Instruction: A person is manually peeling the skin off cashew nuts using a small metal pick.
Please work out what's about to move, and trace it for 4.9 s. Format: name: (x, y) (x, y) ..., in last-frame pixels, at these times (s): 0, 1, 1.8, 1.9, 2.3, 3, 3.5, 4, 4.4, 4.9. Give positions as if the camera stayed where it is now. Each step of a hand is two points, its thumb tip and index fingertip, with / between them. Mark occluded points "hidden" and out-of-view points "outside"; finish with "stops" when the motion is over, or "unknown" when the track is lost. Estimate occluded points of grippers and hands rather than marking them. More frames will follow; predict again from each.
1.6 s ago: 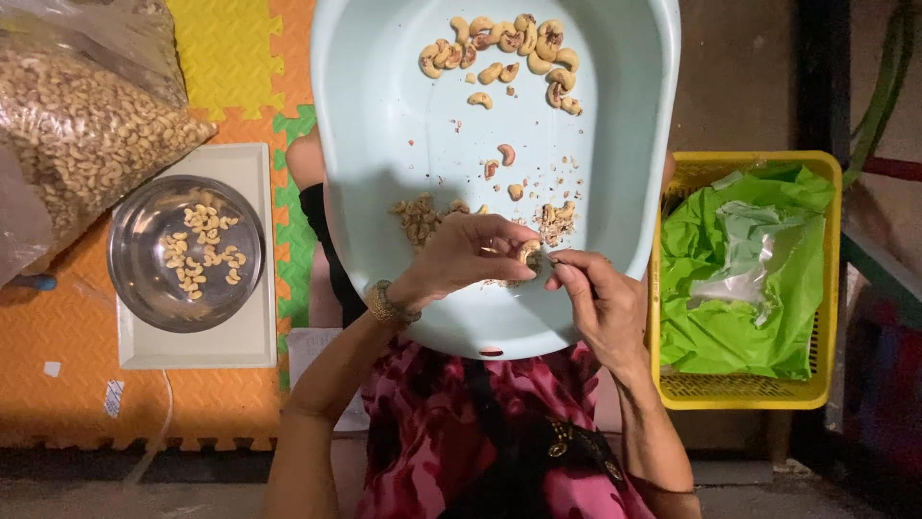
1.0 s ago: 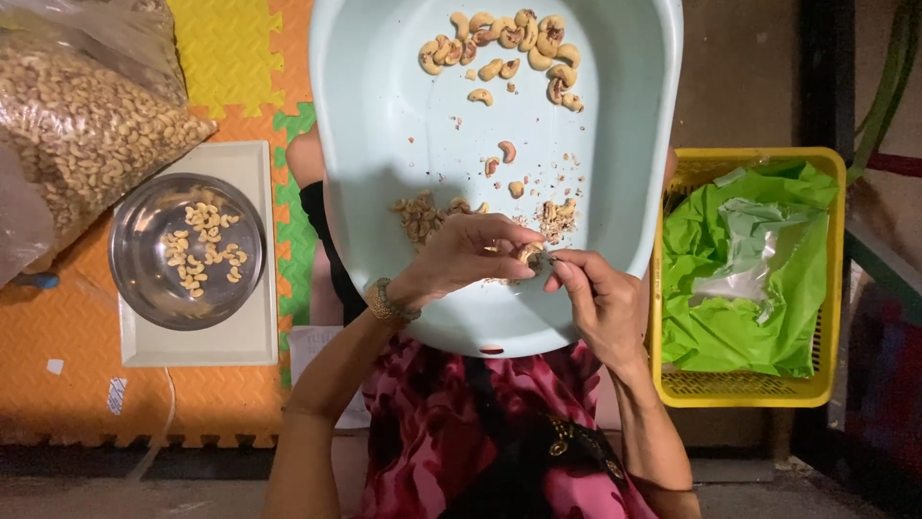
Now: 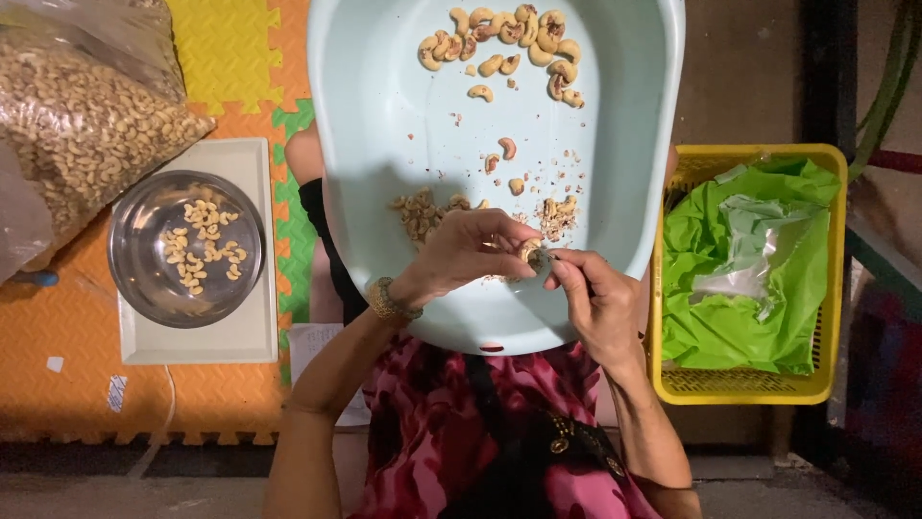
right hand: (558, 259)/(546, 254) (556, 260)/(537, 266) (552, 271)/(542, 259) (549, 273)/(539, 263) (545, 270)/(537, 261) (539, 265)/(539, 255) (550, 262)/(544, 253) stops

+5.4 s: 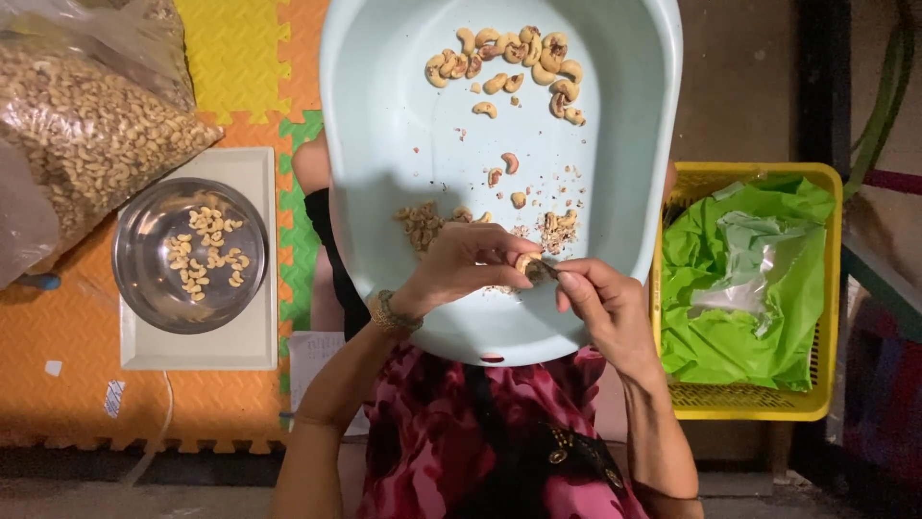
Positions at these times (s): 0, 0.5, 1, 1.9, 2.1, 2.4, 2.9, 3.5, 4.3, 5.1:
small metal pick with black handle: (553, 271) (547, 271) (540, 282) (544, 267) (557, 262) (570, 271) (571, 268) (548, 263) (546, 261) (567, 261)
pale cashew nut: (526, 261) (526, 261) (522, 254) (526, 256) (530, 255) (531, 257) (540, 253) (534, 244) (534, 247) (527, 249)
left hand: (524, 285)/(532, 252) (518, 288)/(530, 253) (520, 288)/(528, 248) (529, 279)/(533, 250) (530, 268)/(536, 254) (524, 250)/(530, 269) (527, 269)/(535, 256) (521, 260)/(529, 243) (522, 264)/(523, 253) (521, 255)/(527, 249)
right hand: (566, 277)/(548, 275) (551, 276)/(542, 269) (538, 286)/(534, 277) (545, 272)/(545, 264) (557, 268)/(555, 254) (542, 269)/(545, 258) (542, 270)/(547, 260) (552, 272)/(544, 254) (549, 268)/(545, 254) (546, 269)/(557, 247)

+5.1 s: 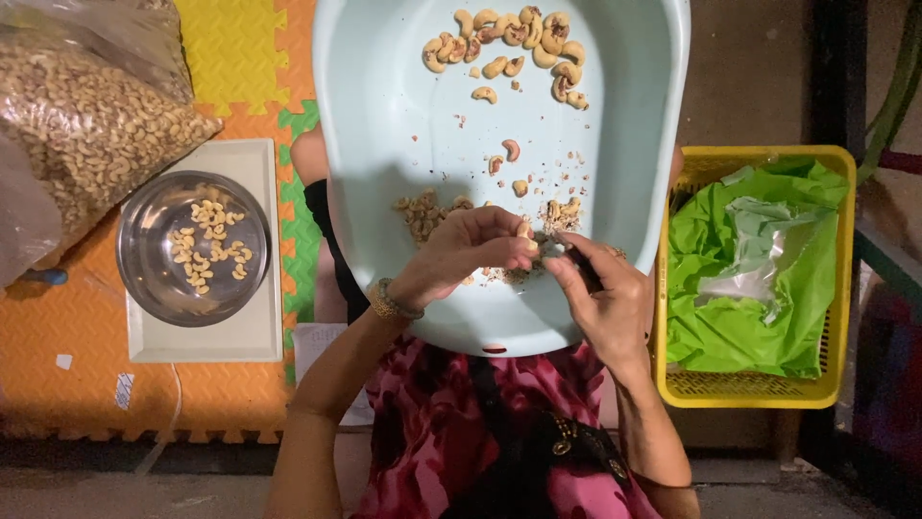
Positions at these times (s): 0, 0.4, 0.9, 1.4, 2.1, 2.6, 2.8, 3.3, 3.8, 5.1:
small metal pick with black handle: (569, 252) (575, 263) (579, 265) (552, 255) (556, 252) (552, 258) (551, 257) (565, 250) (557, 261) (561, 249)
pale cashew nut: (527, 241) (534, 245) (543, 251) (537, 243) (534, 244) (537, 247) (536, 248) (540, 250) (534, 248) (536, 273)
left hand: (522, 246)/(528, 240) (520, 245)/(527, 243) (532, 264)/(530, 248) (533, 249)/(527, 234) (534, 246)/(529, 230) (534, 245)/(530, 236) (536, 244)/(531, 236) (539, 262)/(533, 248) (538, 261)/(529, 245) (525, 283)/(522, 275)
right hand: (547, 261)/(558, 238) (549, 259)/(549, 249) (552, 259)/(552, 238) (557, 263)/(553, 245) (558, 260)/(554, 243) (560, 266)/(556, 250) (559, 265)/(555, 249) (568, 260)/(561, 244) (562, 268)/(555, 253) (565, 258)/(563, 243)

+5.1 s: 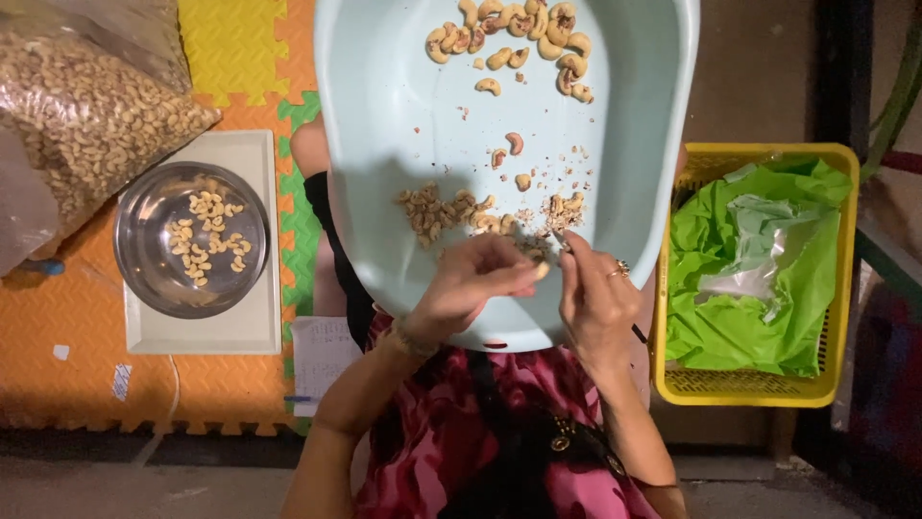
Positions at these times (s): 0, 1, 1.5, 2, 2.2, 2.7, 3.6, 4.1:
small metal pick with black handle: (565, 245) (590, 246) (583, 244) (549, 267) (551, 267) (551, 270) (548, 279) (548, 279)
cashew nut with patches of skin: (464, 202) (464, 202) (468, 194) (529, 258) (531, 262) (531, 260) stops
left hand: (529, 279)/(525, 271) (421, 241)/(433, 218) (468, 223)/(473, 213) (519, 277)/(532, 249) (521, 281)/(536, 248) (521, 279)/(534, 246) stops
right hand: (569, 254)/(567, 239) (594, 255)/(585, 242) (588, 255)/(580, 243) (551, 274)/(538, 260) (552, 273)/(539, 260) (553, 277)/(541, 257) (549, 287)/(538, 268) (552, 288)/(538, 270)

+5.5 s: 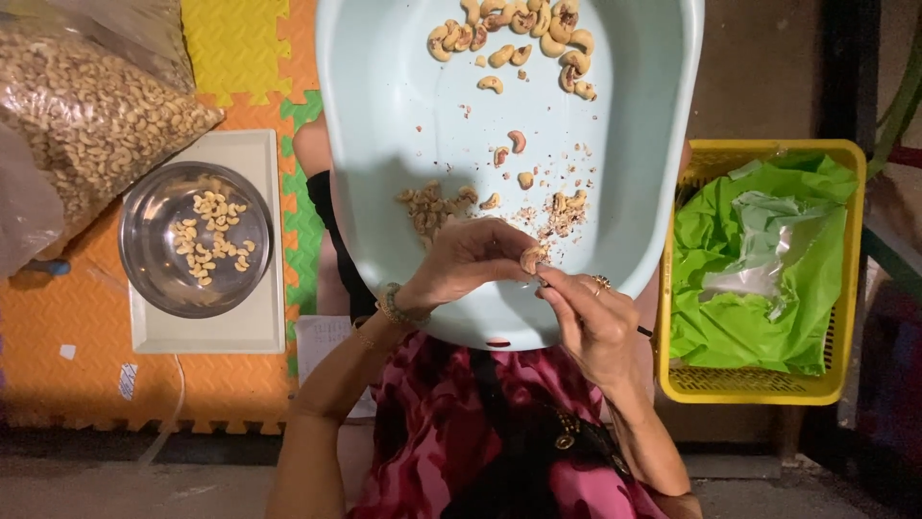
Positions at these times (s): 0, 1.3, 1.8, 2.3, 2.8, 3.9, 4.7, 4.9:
small metal pick with black handle: (545, 283) (556, 262) (548, 268) (545, 265) (544, 258) (544, 260) (562, 245) (576, 262)
right hand: (549, 288)/(539, 274) (564, 272)/(556, 255) (552, 276)/(544, 257) (548, 271)/(544, 258) (550, 260)/(547, 250) (549, 268)/(542, 252) (565, 255)/(562, 238) (542, 260)/(551, 241)

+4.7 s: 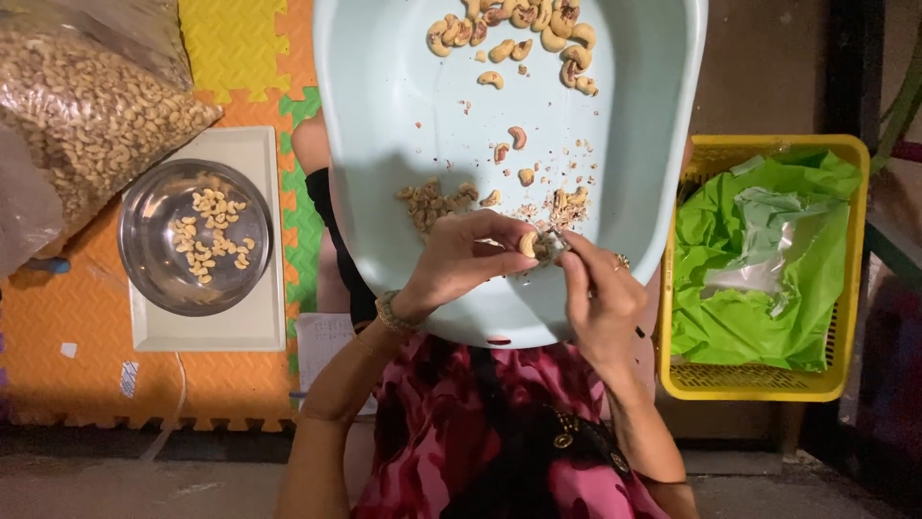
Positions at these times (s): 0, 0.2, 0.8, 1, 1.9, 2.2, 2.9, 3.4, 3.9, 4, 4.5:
small metal pick with black handle: (562, 242) (576, 259) (579, 259) (587, 252) (576, 262) (583, 269) (587, 269) (605, 263) (618, 262) stops
cashew nut with patches of skin: (527, 244) (533, 249) (535, 253) (531, 246) (547, 245) (546, 246) (546, 260) (532, 236) hidden hidden hidden
left hand: (530, 268)/(530, 234) (531, 272)/(533, 238) (527, 273)/(538, 239) (525, 262)/(538, 236) (534, 245)/(550, 223) (533, 243)/(539, 226) (537, 253)/(541, 244) (518, 223)/(529, 214) (202, 211)/(186, 198) (190, 219)/(176, 210) (444, 187)/(445, 178)
right hand: (564, 252)/(562, 235) (541, 258)/(550, 238) (554, 259)/(557, 253) (562, 254)/(567, 246) (550, 255)/(548, 244) (543, 258)/(556, 235) (535, 272)/(556, 252) (564, 254)/(587, 220) (589, 255)/(588, 258) (584, 258)/(583, 253) (595, 254)/(594, 239)

